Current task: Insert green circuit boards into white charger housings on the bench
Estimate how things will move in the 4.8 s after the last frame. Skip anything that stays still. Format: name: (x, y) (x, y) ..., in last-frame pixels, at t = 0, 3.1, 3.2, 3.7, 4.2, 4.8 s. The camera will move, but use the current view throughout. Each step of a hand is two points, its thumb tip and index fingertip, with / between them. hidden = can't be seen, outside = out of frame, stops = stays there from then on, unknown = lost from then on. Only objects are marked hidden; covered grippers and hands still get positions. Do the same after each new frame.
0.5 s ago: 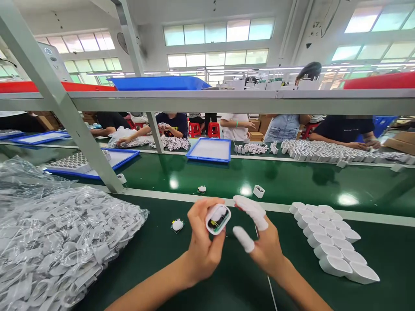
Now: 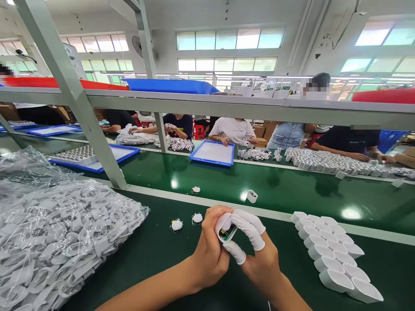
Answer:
white charger housing with circuit board: (226, 228) (203, 191) stops
white charger housing: hidden hidden (236, 234) (209, 208) (231, 233) (234, 229)
green circuit board: (196, 190) hidden hidden (231, 249) (264, 262) (244, 252)
left hand: (227, 237)/(225, 210) (231, 241)/(238, 227) (228, 247)/(239, 229) (213, 223)/(219, 195) (222, 238)/(240, 206) (233, 243)/(245, 206)
right hand: (231, 236)/(231, 218) (189, 231)/(191, 229) (192, 238)/(194, 232) (233, 258)/(225, 243) (262, 293)/(274, 259) (247, 272)/(256, 252)

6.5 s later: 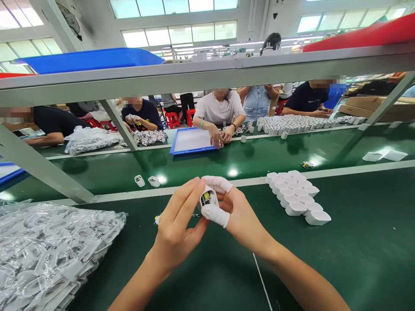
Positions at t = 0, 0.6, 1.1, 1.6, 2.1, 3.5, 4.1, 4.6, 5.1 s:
white charger housing: (208, 200) (204, 203) (207, 205) (207, 205) (216, 214) (210, 199) (206, 200) (195, 200) (195, 216)
green circuit board: (207, 200) (203, 203) (207, 206) (206, 205) (217, 214) (210, 199) (206, 200) (196, 200) (195, 217)
left hand: (202, 204)/(210, 183) (202, 206)/(207, 182) (204, 209)/(207, 187) (205, 210)/(206, 185) (210, 213)/(217, 194) (218, 211)/(200, 193) (217, 207)/(200, 180) (196, 202)/(191, 182) (201, 216)/(190, 187)
right hand: (197, 210)/(198, 181) (199, 217)/(195, 186) (203, 221)/(195, 187) (209, 218)/(196, 189) (210, 213)/(205, 195) (216, 207)/(204, 193) unknown

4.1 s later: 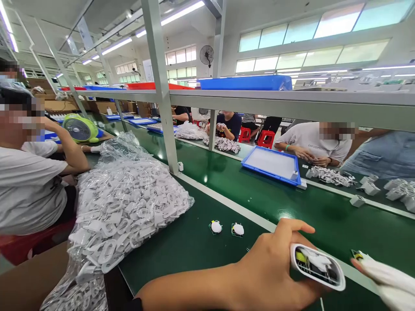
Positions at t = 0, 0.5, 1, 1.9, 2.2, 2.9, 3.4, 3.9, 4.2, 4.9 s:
white charger housing: (316, 267) (306, 257) (317, 288) (262, 216) (252, 208) (212, 202) (213, 204) (260, 217) (286, 257) (287, 259)
green circuit board: (316, 267) (307, 259) (317, 290) (261, 217) (252, 209) hidden hidden (260, 218) (285, 258) (287, 260)
green circuit board: (358, 256) (358, 256) (358, 256) (358, 256) (358, 256) (256, 247) (254, 248) (254, 248) hidden hidden
black tweezers: hidden hidden hidden (265, 267) (265, 267) (265, 267) (265, 267) (347, 260) outside outside
left hand: (341, 296)/(311, 232) (298, 257)/(314, 234) (301, 281)/(323, 245) (281, 228)/(269, 191) (267, 214)/(259, 182) (203, 208)/(211, 204) (200, 212)/(211, 204) (261, 224)/(269, 216) (278, 256)/(302, 255) (282, 257)/(303, 256)

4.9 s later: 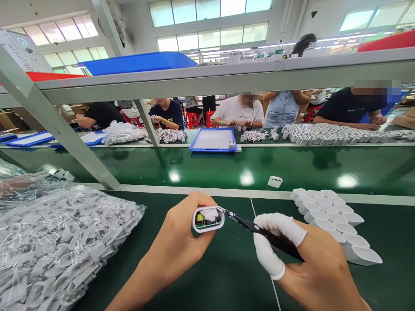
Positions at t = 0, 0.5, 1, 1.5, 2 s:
white charger housing: (208, 219) (210, 221) (215, 232) (206, 218) (213, 217)
green circuit board: (208, 219) (210, 222) (214, 233) (206, 219) (213, 218)
black tweezers: (259, 231) (259, 232) (259, 238) (263, 217) (208, 269)
left hand: (208, 218)/(215, 210) (207, 221)/(215, 215) (210, 231)/(221, 227) (204, 219)/(211, 212) (213, 224)/(215, 218)
right hand: (266, 226)/(259, 232) (267, 226)/(258, 231) (262, 231)/(253, 235) (265, 215)/(262, 225) (241, 223)/(229, 218)

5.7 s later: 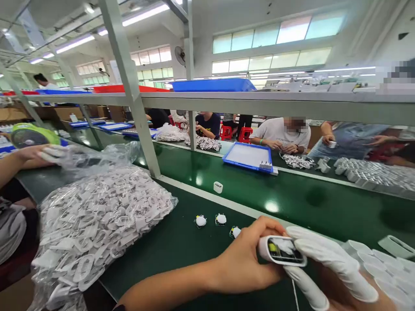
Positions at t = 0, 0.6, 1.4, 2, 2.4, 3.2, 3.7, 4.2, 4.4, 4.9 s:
white charger housing: (283, 251) (263, 245) (263, 241) (271, 255) (267, 253) (260, 241) (268, 249) (264, 243) (265, 240) (268, 247)
green circuit board: (284, 251) (263, 247) (264, 244) (275, 268) (270, 265) (260, 242) (268, 251) (266, 245) (267, 242) (269, 248)
left hand: (294, 277)/(286, 240) (264, 254)/(277, 233) (257, 241)/(263, 225) (245, 243)/(273, 246) (240, 247)/(265, 243) (257, 246)/(265, 223) (279, 269)/(275, 232) (268, 266)/(269, 229) (268, 263)/(267, 222) (273, 274)/(270, 227)

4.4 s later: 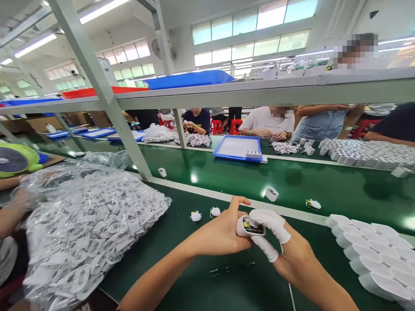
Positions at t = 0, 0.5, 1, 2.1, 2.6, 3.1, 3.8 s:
left hand: (255, 246)/(253, 210) (258, 255)/(255, 213) (259, 255)/(257, 213) (258, 254)/(258, 214) (257, 253)/(258, 213) (259, 249)/(257, 208) (267, 268)/(258, 205)
right hand: (258, 231)/(247, 220) (258, 235)/(249, 221) (259, 236)/(255, 224) (257, 237)/(245, 225) (255, 237)/(241, 224) (260, 231)/(247, 220) (261, 234)/(258, 220)

